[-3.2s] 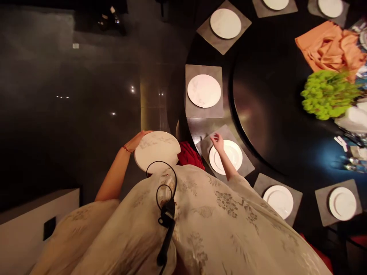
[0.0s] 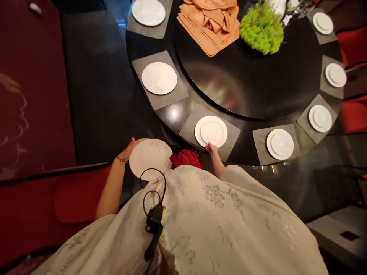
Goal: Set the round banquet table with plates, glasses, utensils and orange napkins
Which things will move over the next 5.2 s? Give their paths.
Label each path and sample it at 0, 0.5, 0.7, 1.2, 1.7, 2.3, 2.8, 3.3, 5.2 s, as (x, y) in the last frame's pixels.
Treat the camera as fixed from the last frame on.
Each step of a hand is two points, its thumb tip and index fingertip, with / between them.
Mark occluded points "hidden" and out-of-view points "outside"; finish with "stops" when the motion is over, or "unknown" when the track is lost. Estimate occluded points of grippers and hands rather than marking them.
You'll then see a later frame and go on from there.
small white plate: (212, 133) (314, 129) stops
small white plate: (151, 159) (147, 154) (155, 144) (192, 114) (218, 138) (248, 142) stops
small white plate: hidden hidden (132, 164) (139, 164) (156, 177) (151, 152) (177, 117) stops
large dark round turntable: (255, 50) (255, 50) (255, 50) (255, 50) (255, 50) (255, 50) (255, 50) (255, 50) outside
left hand: (133, 136)/(151, 140) (136, 129)/(152, 134) (125, 133)/(143, 138) (109, 146)/(132, 146) (138, 158)/(154, 160) (133, 152)/(139, 154) (139, 129)/(145, 132) (147, 108)/(150, 114) (167, 57)/(168, 62)
right hand: (208, 142)/(210, 143) (158, 138)/(161, 137) (166, 128)/(168, 130) (196, 124)/(199, 123) (224, 146)/(228, 149) (167, 159)/(168, 154) (186, 123)/(187, 122) (186, 123)/(186, 122) (214, 110)/(211, 108)

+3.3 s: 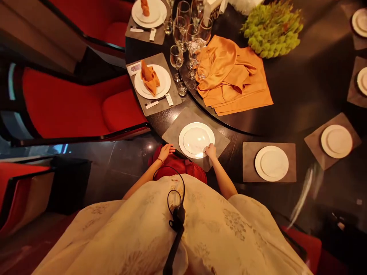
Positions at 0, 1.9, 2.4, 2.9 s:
clear wine glass: hidden (189, 81) (210, 126) (212, 128)
large dark round turntable: (270, 42) (267, 42) (263, 48) (264, 47)
left hand: (171, 143)/(173, 146) (194, 95)/(192, 97) (214, 121)/(212, 120) (217, 125)/(218, 123)
right hand: (207, 148)/(208, 147) (235, 130)/(232, 129) (246, 134)/(243, 134) (255, 136)/(253, 136)

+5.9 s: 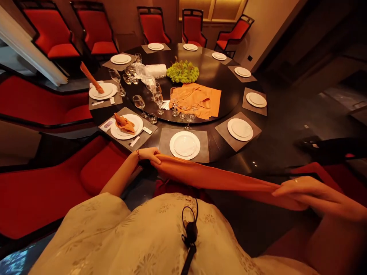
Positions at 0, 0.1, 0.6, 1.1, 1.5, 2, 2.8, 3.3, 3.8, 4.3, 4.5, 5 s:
orange cloth napkin: (221, 180) (237, 187) (273, 164) (267, 138) (238, 130) (241, 113) (244, 116) (216, 123) (213, 126) stops
left hand: (160, 164)/(157, 161) (175, 167)/(169, 163) (272, 143)/(264, 144) (270, 130)/(264, 129) (238, 109)/(233, 111) (222, 98)/(216, 102) (229, 100)/(225, 103) (214, 141)/(211, 138) (208, 145)/(208, 147) (205, 148)/(206, 148) (205, 147)/(206, 148) (206, 144)/(206, 145)
right hand: (294, 194)/(279, 193) (314, 209)/(299, 207) (293, 164)/(283, 163) (264, 130)/(257, 129) (260, 136)/(259, 138) (274, 108)/(276, 106) (269, 98)/(268, 101) (233, 142)/(229, 140) (226, 145)/(225, 145) (225, 150)/(221, 150) (225, 150)/(221, 150) (226, 148)/(225, 149)

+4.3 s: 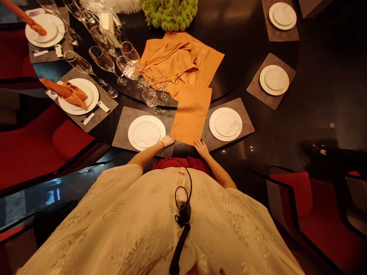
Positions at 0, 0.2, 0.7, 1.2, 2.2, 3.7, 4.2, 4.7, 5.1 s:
orange cloth napkin: (191, 115) (191, 114) (191, 116) (190, 123) (189, 133) (191, 144) (201, 154) (194, 145) (188, 146)
left hand: (173, 139)/(176, 139) (174, 138)/(175, 139) (174, 136)/(175, 136) (177, 139)/(175, 138) (179, 140)/(177, 140) (182, 135)/(186, 134) (198, 151)/(202, 143) (190, 141)/(192, 139) (188, 144)/(187, 141)
right hand: (196, 147)/(194, 144) (196, 146)/(194, 145) (198, 143)/(198, 144) (199, 142)/(200, 143) (199, 146)/(200, 147) (180, 139)/(183, 134) unknown

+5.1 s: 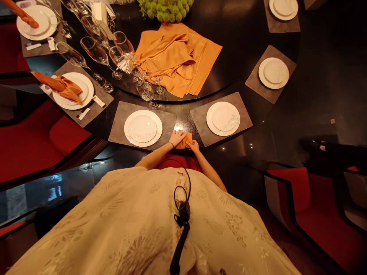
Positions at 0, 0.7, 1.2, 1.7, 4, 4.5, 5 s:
orange cloth napkin: (185, 141) (181, 144) (183, 142) (186, 138) (142, 128) stops
right hand: (186, 143)/(190, 143) (184, 146)/(180, 143) (190, 149)/(186, 145) (186, 139)/(184, 136) unknown

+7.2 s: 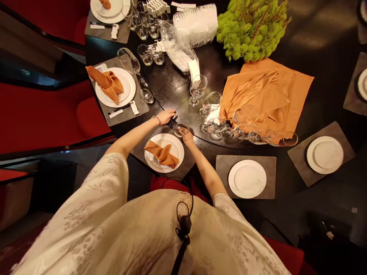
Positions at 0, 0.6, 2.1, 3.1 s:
small clear glass: hidden hidden (158, 143) (193, 141)
left hand: (170, 119)/(177, 116) (168, 120)/(176, 115) (162, 147)/(158, 133) (179, 156)/(176, 157)
right hand: (180, 131)/(179, 128) (198, 138)/(194, 132) (227, 139)/(231, 141) (243, 133)/(241, 134)

